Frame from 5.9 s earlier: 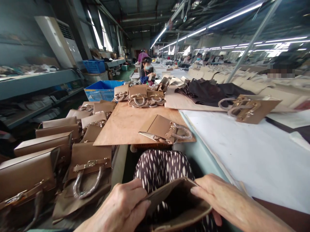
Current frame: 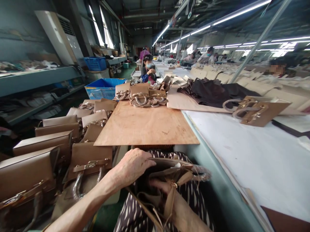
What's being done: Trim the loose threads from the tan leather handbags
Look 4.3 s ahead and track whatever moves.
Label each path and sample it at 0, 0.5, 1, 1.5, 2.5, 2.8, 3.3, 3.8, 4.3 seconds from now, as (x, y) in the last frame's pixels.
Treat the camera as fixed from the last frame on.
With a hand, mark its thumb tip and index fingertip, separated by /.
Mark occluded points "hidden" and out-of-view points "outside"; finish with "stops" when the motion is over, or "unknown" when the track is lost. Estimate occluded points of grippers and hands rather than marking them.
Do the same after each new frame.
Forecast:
tan leather handbag with wrapped handles: (162, 188) (163, 187) (163, 188) (160, 180) (157, 177) stops
left hand: (153, 160)/(148, 168) (155, 162)/(152, 167) (156, 165)/(154, 165) (161, 164)/(159, 154) (164, 167)/(171, 169) (164, 165)/(172, 170) (162, 167)/(170, 176) unknown
right hand: (147, 189)/(139, 186) (147, 185)/(136, 179) (196, 188)/(195, 169) (176, 169)/(174, 166) (174, 167)/(168, 162) (173, 167)/(169, 162) (174, 169)/(169, 162) (177, 160)/(171, 158) (176, 157)/(175, 163)

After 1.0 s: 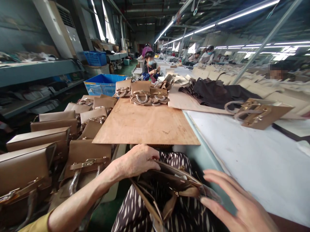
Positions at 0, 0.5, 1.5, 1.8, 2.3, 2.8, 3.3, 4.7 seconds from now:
tan leather handbag with wrapped handles: (165, 192) (162, 183) (158, 180) (159, 179) (159, 181) (158, 180) (160, 179) (160, 177)
left hand: (158, 167)/(156, 167) (164, 167)/(162, 156) (166, 169)/(174, 172) (167, 168)/(175, 173) (164, 170)/(173, 180) unknown
right hand: (199, 193)/(198, 172) (179, 172)/(176, 169) (176, 170)/(170, 164) (176, 170)/(171, 164) (176, 172)/(171, 164) (180, 163)/(173, 160) (179, 160)/(177, 165) (180, 163)/(181, 172)

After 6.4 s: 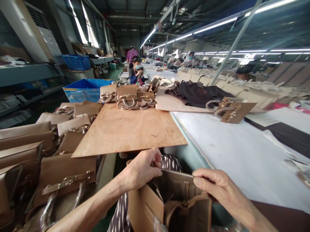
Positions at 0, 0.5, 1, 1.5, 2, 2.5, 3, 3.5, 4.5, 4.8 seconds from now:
tan leather handbag with wrapped handles: (170, 202) (170, 207) (167, 213) (163, 215) (172, 202) (166, 206) (168, 206) (171, 207) (174, 207) (174, 208)
left hand: (159, 175)/(160, 168) (161, 183)/(168, 187) (162, 186)/(169, 192) (163, 188)/(169, 195) (145, 192)/(152, 169) (136, 179)/(149, 175) (144, 175)/(152, 175) (152, 174)/(157, 178) (151, 174)/(150, 176) (149, 174)/(149, 176)
right hand: (192, 180)/(196, 190) (192, 182)/(192, 192) (186, 187)/(181, 193) (177, 190)/(183, 203) (182, 179)/(190, 192) (183, 188)/(193, 202) (183, 182)/(194, 194) (182, 179)/(193, 192) (183, 177)/(192, 190) (182, 177)/(190, 189)

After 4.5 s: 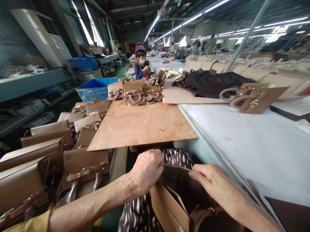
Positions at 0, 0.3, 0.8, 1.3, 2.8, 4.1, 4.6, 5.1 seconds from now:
tan leather handbag with wrapped handles: (183, 201) (184, 202) (184, 202) (185, 202) (183, 206) (187, 191) (175, 192) (155, 207)
left hand: (158, 167)/(157, 169) (157, 167)/(157, 169) (159, 165)/(162, 165) (163, 170)/(169, 175) (161, 174)/(159, 181) (188, 170)/(164, 142) (162, 171)/(179, 156) (152, 183)/(165, 170)
right hand: (192, 172)/(203, 185) (192, 172)/(201, 185) (192, 172)/(204, 184) (193, 172)/(201, 185) (168, 174)/(168, 183) (180, 153)/(183, 162) (180, 154)/(183, 162) (173, 166)/(180, 174)

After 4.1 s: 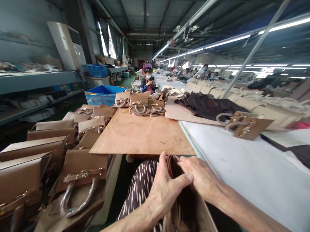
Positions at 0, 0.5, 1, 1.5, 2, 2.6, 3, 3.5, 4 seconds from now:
tan leather handbag with wrapped handles: (186, 200) (175, 200) (156, 213) (155, 206) (156, 205) (159, 206) (158, 206) (160, 208) (157, 204)
left hand: (189, 178)/(168, 153) (165, 178)/(181, 167) (155, 189)/(167, 179) (157, 173)/(158, 175) (157, 171)/(157, 175) (160, 169)/(158, 176) (160, 170)/(155, 173) (156, 176)/(159, 176) (135, 189)/(142, 185)
right hand: (182, 164)/(183, 174) (181, 166)/(184, 174) (174, 176)/(180, 184) (170, 171)/(175, 179) (169, 170)/(173, 178) (166, 167)/(167, 174) (165, 166)/(167, 174) (161, 168)/(159, 172) (161, 164)/(165, 170)

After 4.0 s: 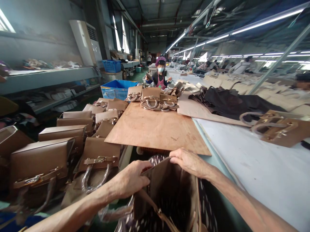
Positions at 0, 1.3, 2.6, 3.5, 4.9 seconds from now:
tan leather handbag with wrapped handles: (167, 198) (182, 205) (186, 209) (186, 210) (188, 206)
left hand: (146, 181)/(153, 178) (153, 173)/(161, 170) (163, 176)/(168, 181) (169, 183)/(169, 190) (168, 168)/(169, 174)
right hand: (172, 159)/(177, 166) (199, 190)/(204, 206) (197, 187)/(203, 201) (195, 183)/(205, 199) (193, 180)/(208, 196)

